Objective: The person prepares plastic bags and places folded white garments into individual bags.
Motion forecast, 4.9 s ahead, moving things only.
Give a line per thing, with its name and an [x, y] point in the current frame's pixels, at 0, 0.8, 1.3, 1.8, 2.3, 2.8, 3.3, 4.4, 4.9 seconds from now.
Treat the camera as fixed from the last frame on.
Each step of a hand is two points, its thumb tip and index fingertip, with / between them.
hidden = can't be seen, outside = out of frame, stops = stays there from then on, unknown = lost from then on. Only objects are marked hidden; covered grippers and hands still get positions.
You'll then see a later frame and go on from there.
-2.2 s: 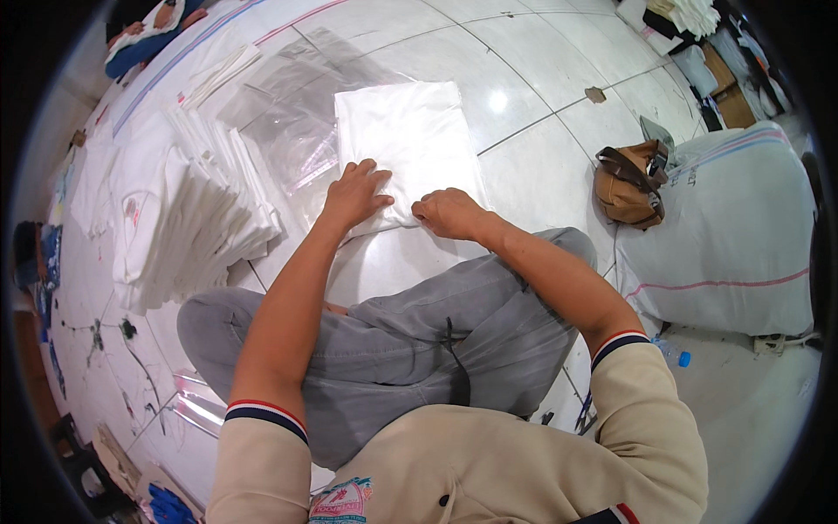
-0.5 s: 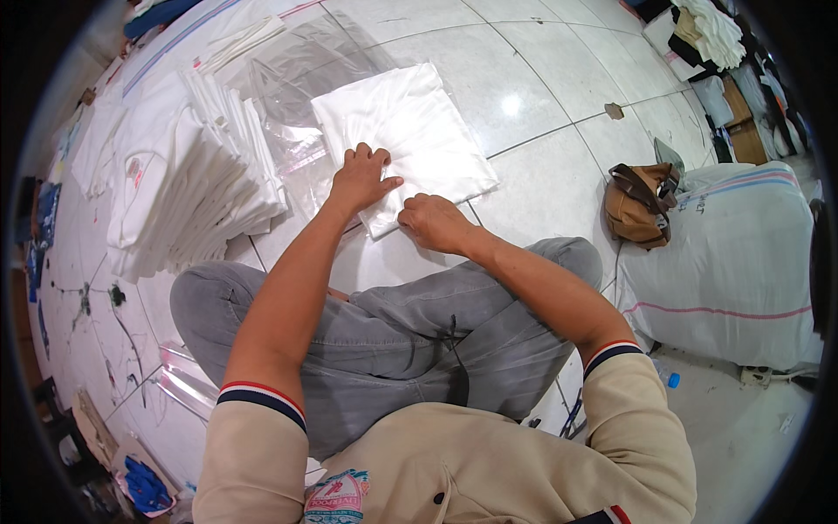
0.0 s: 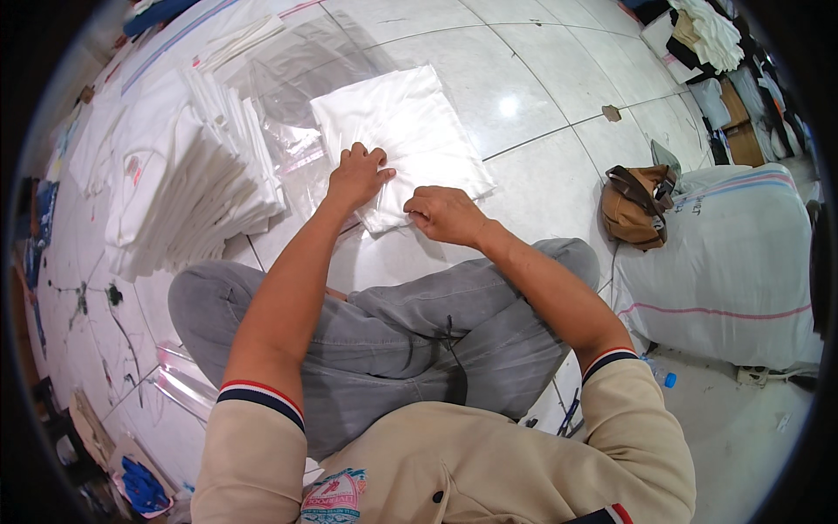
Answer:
left hand: [394, 175]/[381, 164] [390, 167]/[381, 157] [417, 198]/[422, 169] [419, 195]/[422, 168] [417, 197]/[422, 169] [429, 202]/[424, 167] [421, 218]/[426, 185] [391, 172]/[401, 165] [385, 176]/[398, 173]
right hand: [415, 221]/[410, 218] [455, 195]/[447, 195] [486, 201]/[481, 198] [477, 190]/[494, 199] [496, 194]/[497, 199] [497, 188]/[501, 195] [494, 162]/[490, 171] [483, 167]/[480, 152] [434, 176]/[422, 167]

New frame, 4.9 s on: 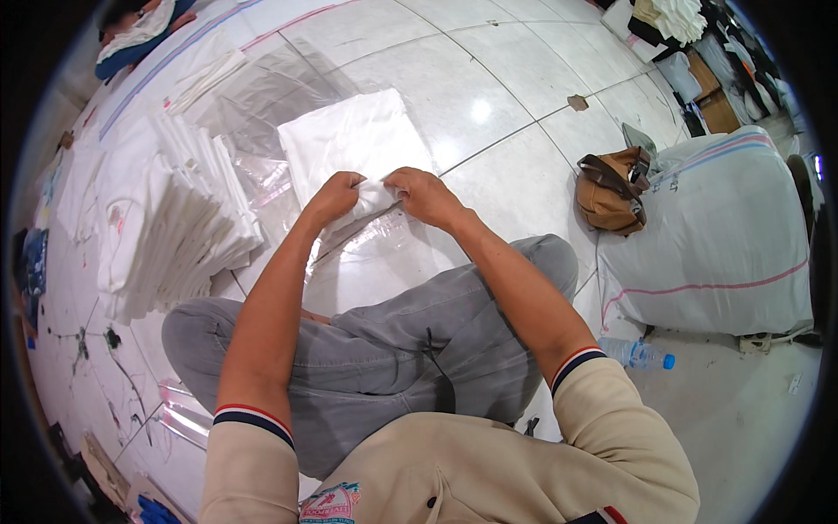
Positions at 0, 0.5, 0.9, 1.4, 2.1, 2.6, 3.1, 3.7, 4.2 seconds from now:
folded white garment: [357, 152] [356, 153] [358, 152] [364, 151] [376, 167] [379, 172] [406, 177] [413, 185] [392, 248]
clear plastic bag: [360, 162] [359, 162] [361, 162] [366, 157] [379, 170] [376, 175] [282, 127] [272, 136] [279, 141]
left hand: [356, 198]/[369, 193] [356, 198]/[368, 192] [356, 200]/[368, 189] [368, 180]/[377, 166] [362, 161]/[348, 138] [292, 160]/[289, 170] [193, 65]/[190, 77] [277, 100]/[278, 77] [332, 203]/[331, 176]
right hand: [402, 192]/[390, 184] [396, 196]/[394, 193] [477, 129]/[476, 136] [401, 177]/[395, 193] [426, 165]/[415, 171] [433, 182]/[432, 180] [480, 162]/[479, 165] [487, 194]/[476, 190] [458, 229]/[460, 216]

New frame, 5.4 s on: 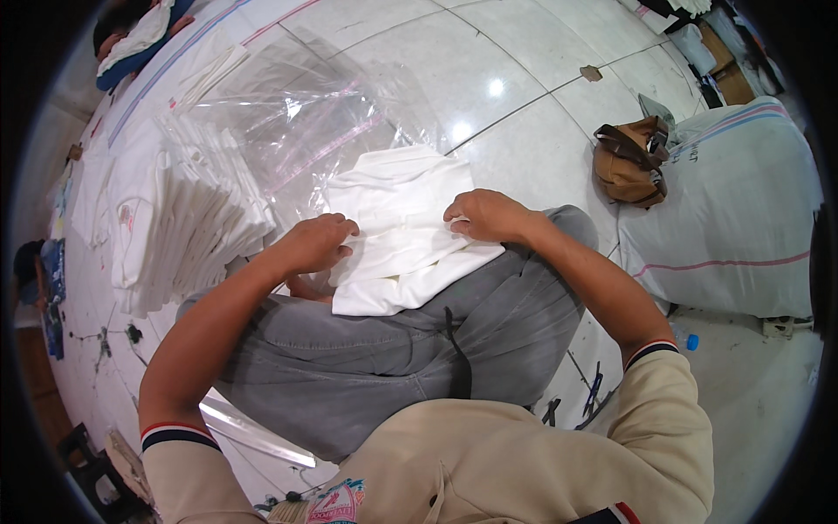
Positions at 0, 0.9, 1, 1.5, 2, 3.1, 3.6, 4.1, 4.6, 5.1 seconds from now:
folded white garment: [403, 232] [404, 232] [401, 231] [405, 233] [407, 230] [402, 228] [402, 225] [399, 219] outside [360, 99]
left hand: [349, 255]/[351, 238] [338, 223]/[337, 210] [336, 211]/[337, 199] [348, 227]/[348, 204] [349, 229]/[352, 217] [335, 177]/[319, 175] [346, 178]/[337, 177] [338, 171]/[329, 164] [102, 50]/[113, 26] [92, 68]/[130, 32]
right hand: [452, 231]/[453, 220] [449, 211]/[444, 194] [450, 192]/[441, 178] [455, 198]/[446, 181] [456, 213]/[453, 203] [456, 161]/[468, 157] [448, 170]/[455, 165] [449, 174]/[453, 171] outside outside

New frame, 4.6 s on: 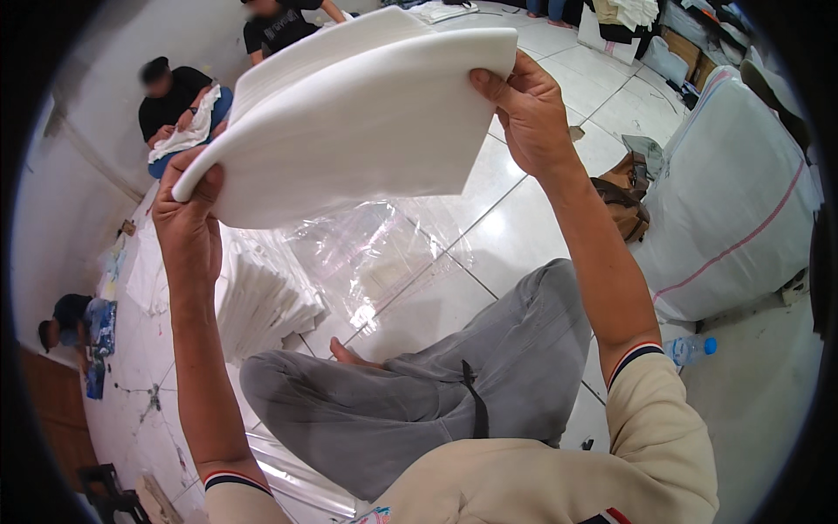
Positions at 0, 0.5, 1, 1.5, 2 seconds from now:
folded white garment: [354, 128] [363, 210] [391, 194] [401, 232] [360, 234]
left hand: [209, 168]/[209, 151] [208, 179]/[223, 159] [232, 248]/[218, 210] [246, 224]/[234, 188] [363, 204]/[334, 168]
right hand: [474, 68]/[468, 51] [478, 81]/[464, 69] [563, 169]/[563, 116] [493, 119]/[482, 101] [369, 216]/[374, 184]

